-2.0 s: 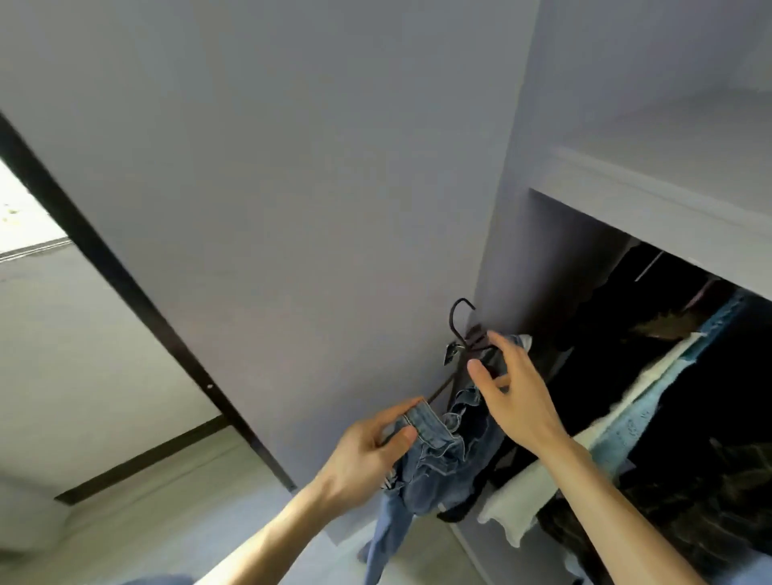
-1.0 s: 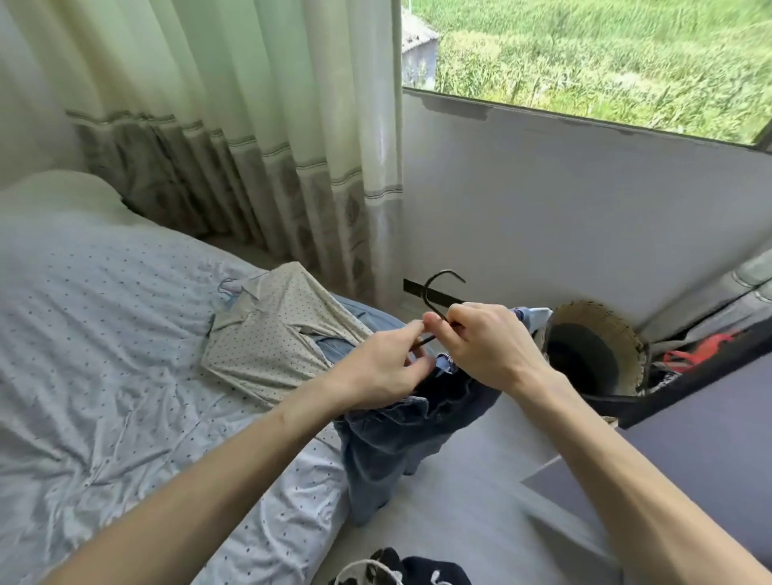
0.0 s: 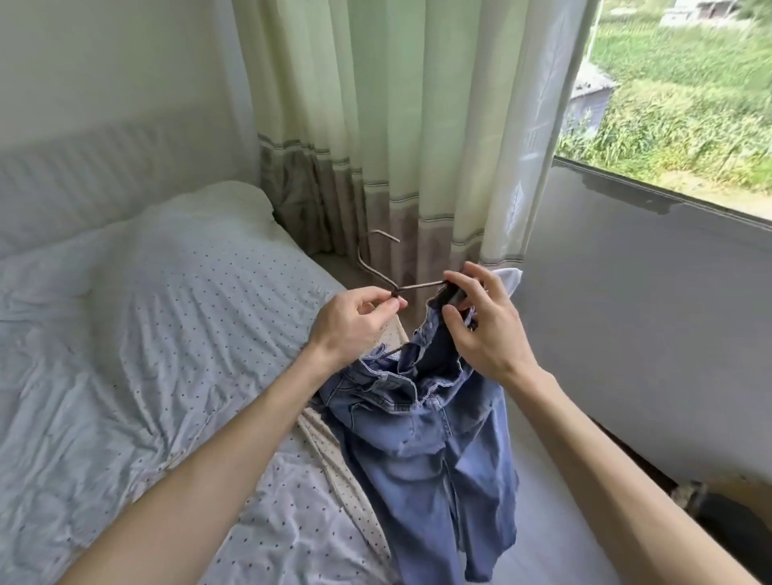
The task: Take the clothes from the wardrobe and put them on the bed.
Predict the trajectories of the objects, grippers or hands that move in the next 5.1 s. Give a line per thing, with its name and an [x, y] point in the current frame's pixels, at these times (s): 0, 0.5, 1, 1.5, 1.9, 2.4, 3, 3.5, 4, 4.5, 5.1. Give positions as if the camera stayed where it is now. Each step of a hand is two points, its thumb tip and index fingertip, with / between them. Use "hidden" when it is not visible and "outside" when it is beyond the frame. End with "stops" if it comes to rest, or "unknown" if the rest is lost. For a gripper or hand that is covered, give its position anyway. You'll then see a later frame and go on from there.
blue jeans on hanger: [432, 440] [382, 400] [367, 397] [388, 420] [384, 405] [382, 414] [388, 408] stops
left hand: [398, 298]/[404, 304] [317, 290]/[321, 297] [311, 306]/[318, 310] [323, 338]/[319, 341] [325, 317]/[324, 322] [327, 329]/[323, 333] [415, 377]/[426, 365] outside unknown
right hand: [448, 309]/[447, 273] [364, 297]/[357, 274] [368, 375]/[379, 351] [380, 406]/[384, 378] [380, 398]/[389, 370] [380, 393]/[386, 377] [437, 400]/[442, 388] outside unknown

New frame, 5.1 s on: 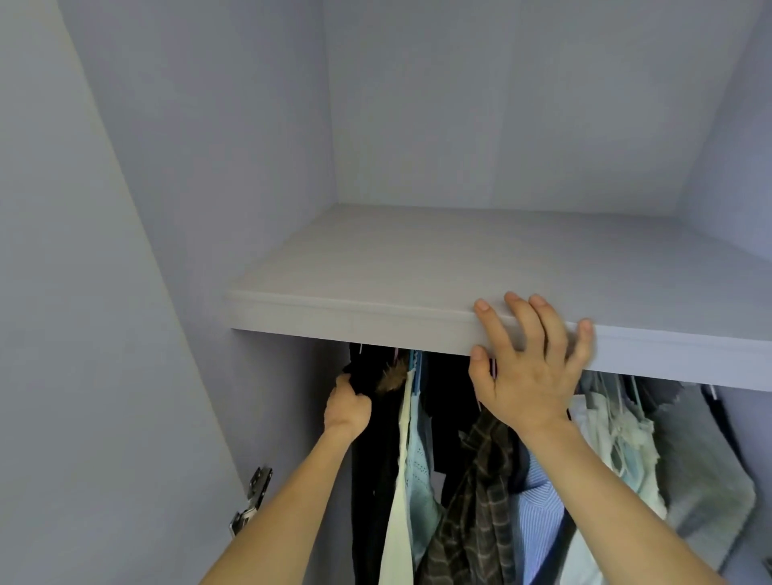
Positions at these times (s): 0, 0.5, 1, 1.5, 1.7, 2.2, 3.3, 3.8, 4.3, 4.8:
black trousers on white hanger: [364, 464] [367, 471] [341, 454] outside outside outside hidden hidden hidden hidden
left hand: [356, 398]/[349, 376] [375, 361]/[359, 362] [325, 371]/[324, 355] [261, 568]/[281, 539] outside unknown
right hand: [484, 336]/[487, 295] [484, 336]/[489, 292] [484, 339]/[489, 291] [341, 508]/[351, 448] outside/[259, 554] unknown

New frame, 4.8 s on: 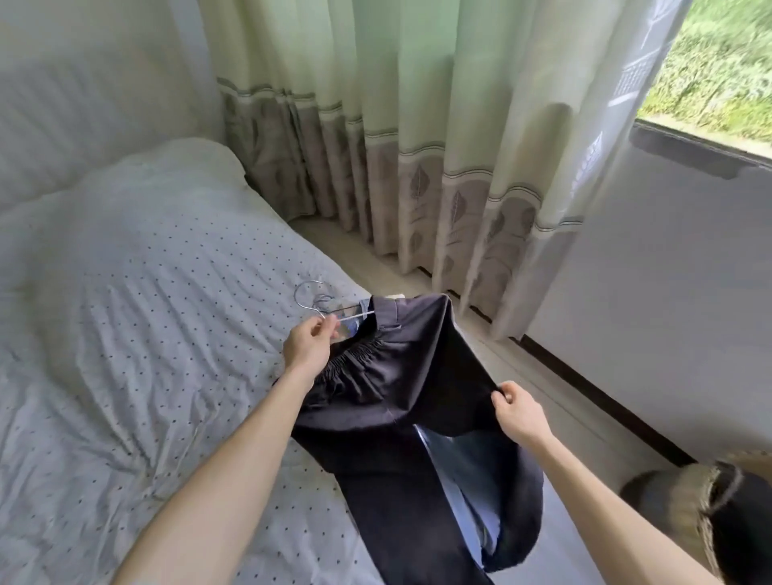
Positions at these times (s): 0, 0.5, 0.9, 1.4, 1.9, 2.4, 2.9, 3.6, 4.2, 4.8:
black trousers on white hanger: [404, 416] [379, 381] [385, 392] [382, 398] [407, 384] stops
left hand: [332, 313]/[338, 332] [315, 277]/[321, 289] [326, 291]/[327, 300] [325, 308]/[314, 309] [387, 390]/[386, 366] [455, 426]/[461, 413] outside unknown
right hand: [497, 393]/[493, 395] [442, 335]/[443, 344] [423, 391]/[435, 379] [446, 391]/[447, 394] [463, 423]/[470, 408] [575, 478]/[576, 450] unknown

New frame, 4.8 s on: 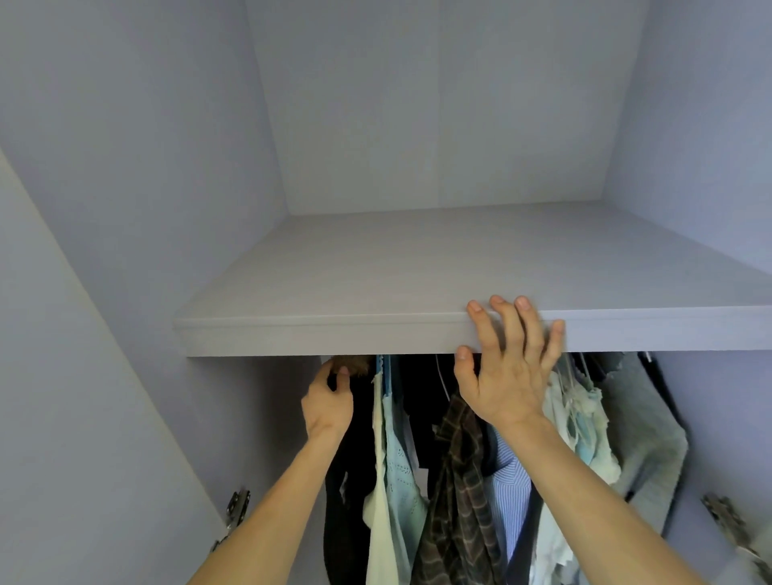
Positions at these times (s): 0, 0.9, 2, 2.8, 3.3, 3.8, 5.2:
black fur-trimmed top on pink hanger: [351, 476] outside hidden hidden hidden hidden hidden
left hand: [341, 368]/[334, 359] outside unknown
right hand: [468, 338]/[481, 294] outside/[315, 528] unknown

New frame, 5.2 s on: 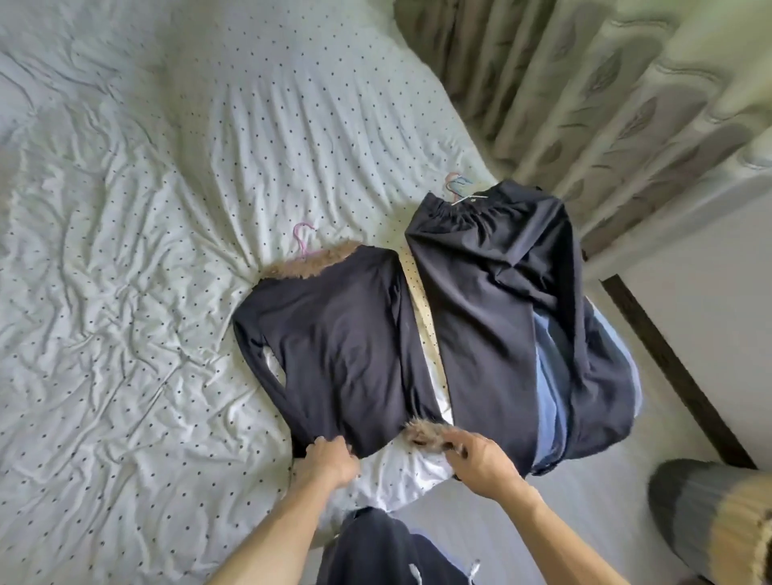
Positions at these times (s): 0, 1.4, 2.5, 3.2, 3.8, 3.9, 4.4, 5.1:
black fur-trimmed top on pink hanger: [341, 356] hidden hidden hidden hidden hidden [406, 315] [406, 315]

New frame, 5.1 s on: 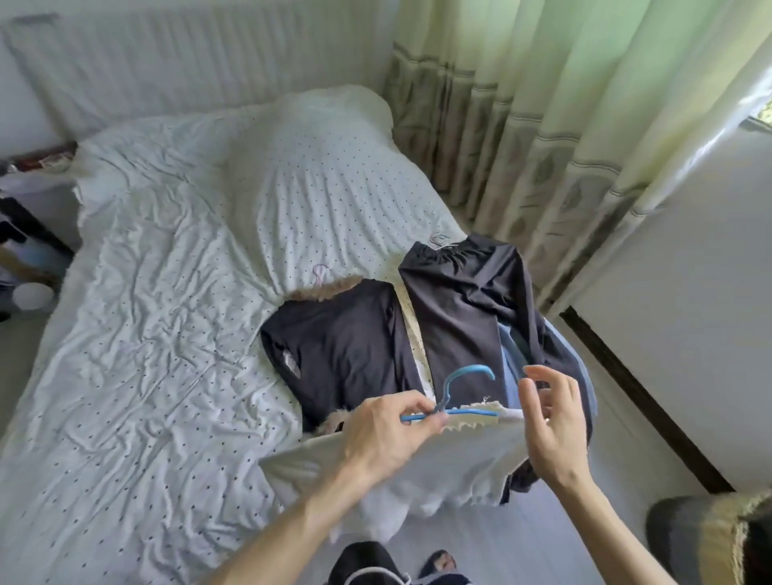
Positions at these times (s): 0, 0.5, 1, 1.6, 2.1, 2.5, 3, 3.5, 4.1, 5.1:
cream top on blue hanger: [416, 476] [395, 396] [355, 343] [334, 332] [339, 353] [341, 350] [356, 349] [356, 349] hidden hidden
left hand: [449, 410]/[433, 408] [371, 292]/[365, 305] [328, 235]/[326, 247] [310, 263]/[309, 269] [320, 285]/[319, 286] [321, 295]/[316, 286] [365, 320]/[368, 308] [581, 401]/[600, 386] unknown
right hand: [526, 381]/[521, 373] [495, 334]/[474, 341] [408, 331]/[405, 322] [367, 312]/[372, 306] [373, 343]/[388, 328] [380, 341]/[386, 335] [425, 312]/[425, 308] [715, 522]/[720, 498] unknown

